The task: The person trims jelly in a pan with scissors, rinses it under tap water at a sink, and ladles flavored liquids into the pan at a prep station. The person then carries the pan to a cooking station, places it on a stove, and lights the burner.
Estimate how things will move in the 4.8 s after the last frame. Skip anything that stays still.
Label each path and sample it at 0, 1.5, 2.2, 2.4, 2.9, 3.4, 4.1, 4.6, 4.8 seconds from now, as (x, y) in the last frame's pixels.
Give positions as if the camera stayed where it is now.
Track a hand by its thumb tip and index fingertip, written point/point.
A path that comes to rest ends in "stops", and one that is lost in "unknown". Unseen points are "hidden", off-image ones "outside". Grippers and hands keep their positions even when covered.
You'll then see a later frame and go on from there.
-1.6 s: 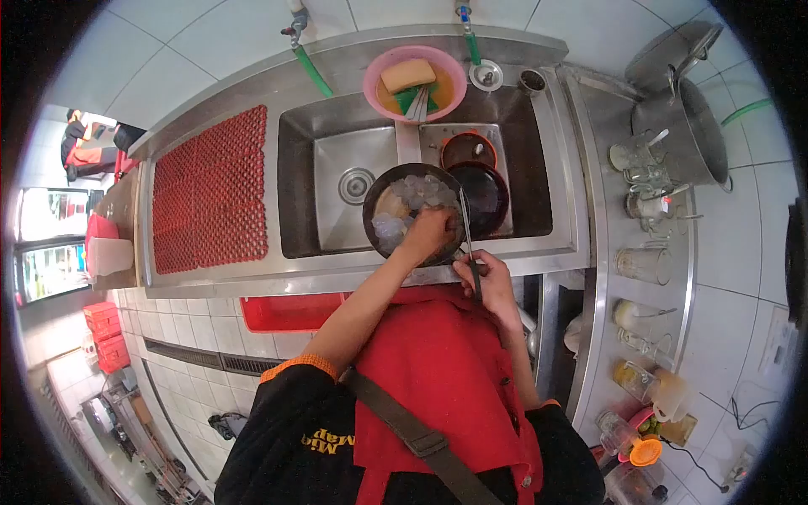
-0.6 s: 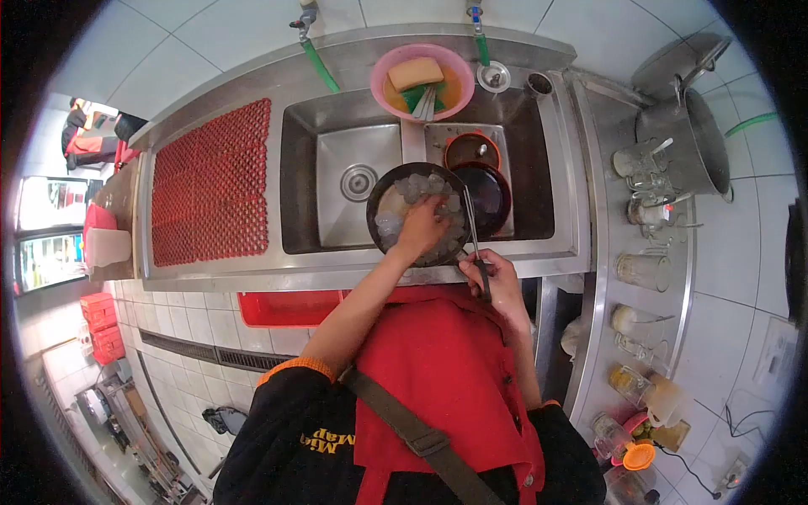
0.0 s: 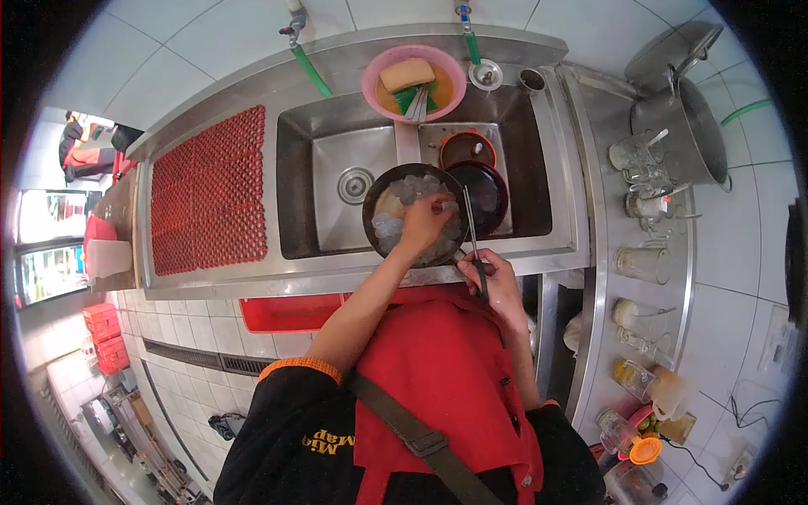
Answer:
black-handled scissors: (475, 245) (460, 248) (474, 231) (475, 224) (471, 219) (480, 219) (435, 238) (385, 253) (368, 272)
left hand: (449, 212)/(449, 199) (410, 210)/(409, 201) (418, 202)/(416, 193) (418, 198)/(410, 187) (418, 196)/(414, 188) (423, 205)/(410, 188) (412, 209)/(408, 207) (370, 253)/(368, 247) (340, 272)/(341, 266)
right hand: (461, 264)/(465, 263) (453, 268)/(460, 266) (466, 250)/(469, 249) (469, 242)/(472, 242) (493, 253)/(489, 252) (488, 249)/(489, 250) (453, 270)/(460, 270) (414, 289)/(429, 291) (393, 301)/(408, 299)

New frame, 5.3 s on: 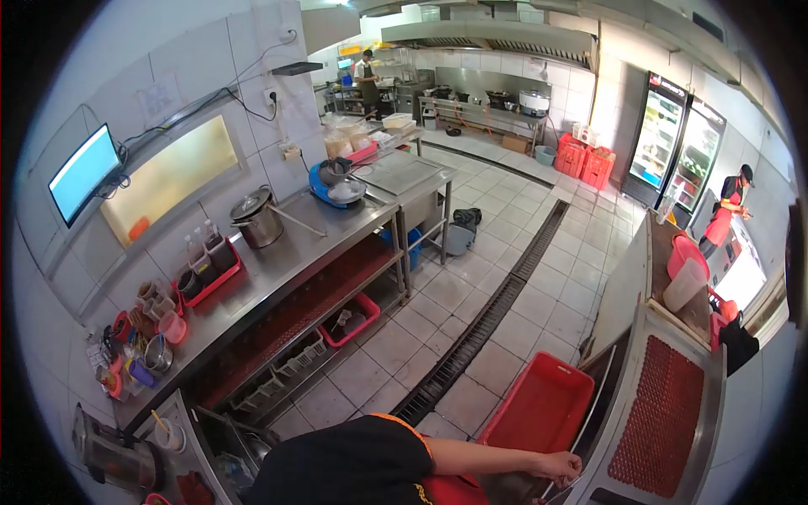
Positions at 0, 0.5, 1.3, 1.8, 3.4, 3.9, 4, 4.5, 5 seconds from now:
black-handled scissors: (561, 494) outside outside outside hidden outside outside outside outside
left hand: (578, 475)/(579, 474) outside outside outside outside outside outside outside outside
right hand: (535, 499)/(537, 498) outside outside outside outside outside outside outside outside

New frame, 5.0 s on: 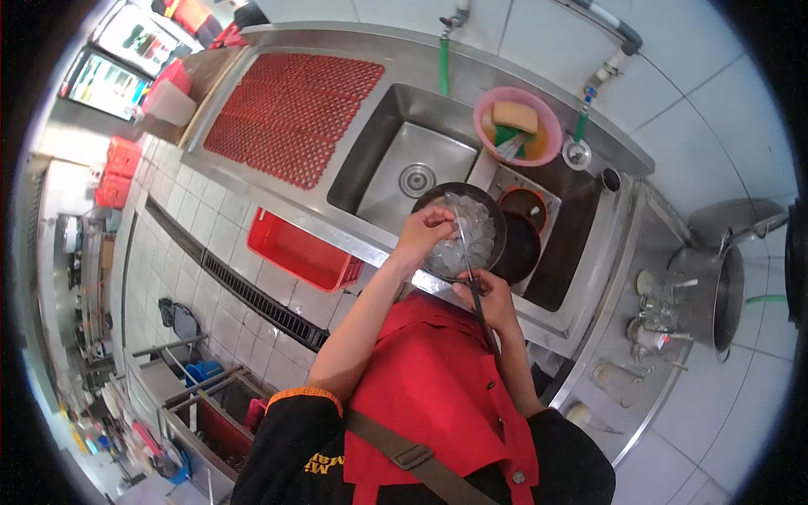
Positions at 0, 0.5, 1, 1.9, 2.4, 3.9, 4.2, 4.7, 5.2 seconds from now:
black-handled scissors: (470, 268) (474, 276) (493, 271) (499, 276) (501, 276) (476, 275) (480, 281) (515, 274) (515, 278)
left hand: (453, 226)/(453, 219) (457, 226)/(458, 223) (439, 226)/(441, 219) (459, 225)/(462, 215) (434, 242)/(433, 241) (456, 222)/(457, 220) (446, 219)/(449, 217) (480, 254)/(491, 237) (484, 243)/(488, 232)
right hand: (456, 287)/(462, 279) (462, 290)/(469, 288) (480, 277)/(482, 280) (486, 282)/(488, 282) (487, 284)/(490, 282) (462, 286)/(465, 286) (466, 288)/(470, 288) (501, 281)/(503, 284) (501, 288)/(504, 288)

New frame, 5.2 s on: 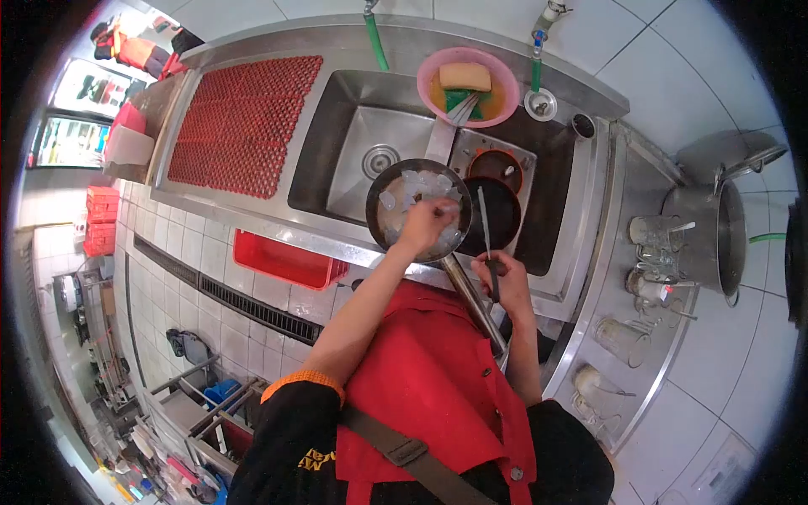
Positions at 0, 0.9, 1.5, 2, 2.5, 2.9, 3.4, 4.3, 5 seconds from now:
black-handled scissors: (489, 250) (444, 256) (470, 251) (467, 254) (444, 254) (445, 253) (468, 252) (481, 248) (478, 243)
left hand: (451, 217)/(455, 204) (410, 204)/(412, 201) (397, 218)/(396, 213) (417, 218)/(421, 209) (416, 203)/(420, 197) (414, 198)/(419, 197) (439, 213)/(447, 199) (446, 233)/(449, 219) (449, 239)/(456, 222)
right hand: (473, 264)/(479, 262) (435, 271)/(443, 269) (458, 266)/(465, 264) (455, 266)/(463, 264) (432, 268)/(442, 263) (432, 265)/(440, 265) (452, 265)/(460, 268) (466, 259)/(473, 260) (462, 255)/(469, 257)

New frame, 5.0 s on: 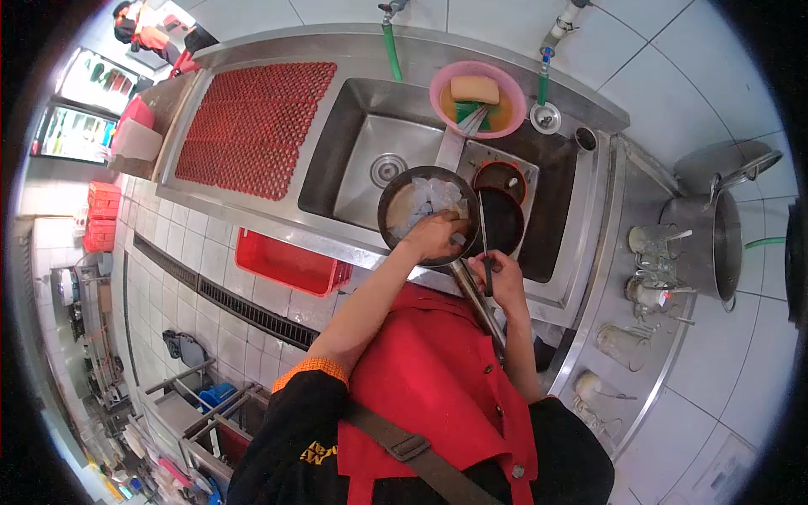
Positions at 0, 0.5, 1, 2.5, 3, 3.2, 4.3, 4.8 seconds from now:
black-handled scissors: (486, 249) (464, 251) (456, 255) (495, 245) (478, 279) (488, 289) (512, 404) (443, 275)
left hand: (458, 245)/(464, 229) (434, 193)/(435, 188) (430, 202)/(430, 200) (428, 222)/(437, 218) (438, 231)/(456, 223) (442, 242)/(462, 238) (421, 259)/(427, 254) (428, 204)/(437, 198)
right hand: (471, 260)/(476, 262) (449, 266)/(455, 262) (445, 266)/(451, 261) (479, 257)/(484, 255) (458, 284)/(464, 283) (467, 293)/(473, 291) (483, 419)/(506, 406) (421, 288)/(442, 275)

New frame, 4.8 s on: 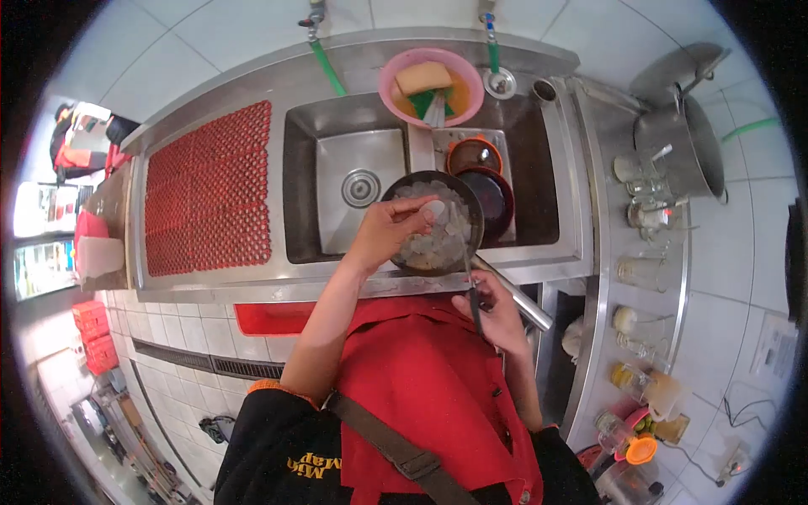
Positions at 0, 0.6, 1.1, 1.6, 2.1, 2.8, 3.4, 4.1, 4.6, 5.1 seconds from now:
black-handled scissors: (471, 280) (442, 275) (506, 296) (572, 340) (471, 287) (446, 272) (610, 416) hidden hidden hidden
steel-handled pan of jelly: (432, 222) (432, 222) (432, 222) (432, 222) (432, 222) (432, 222) (432, 222) (432, 222) (376, 184) (355, 141)
translucent jelly piece: hidden hidden hidden (416, 206) (429, 242) (408, 230) hidden hidden hidden hidden
tap valve handle: (309, 23) (309, 23) (309, 23) (309, 23) (309, 23) (309, 23) (309, 23) (312, 15) (320, 25) (334, 44)
left hand: (433, 217)/(437, 206) (413, 222)/(413, 218) (413, 206)/(413, 192) (417, 208)/(416, 197) (420, 243)/(415, 233) (400, 220)/(401, 217) (408, 216)/(405, 205) (317, 14)/(305, 7) (319, 15)/(303, 28) (365, 104)/(371, 106)
right hand: (456, 301)/(469, 280) (432, 295)/(442, 281) (497, 318)/(503, 304) (560, 345)/(566, 329) (469, 311)/(469, 292) (444, 290)/(449, 277) (597, 432)/(606, 423) (593, 361)/(607, 353) (445, 271)/(456, 254) (382, 225)/(400, 216)

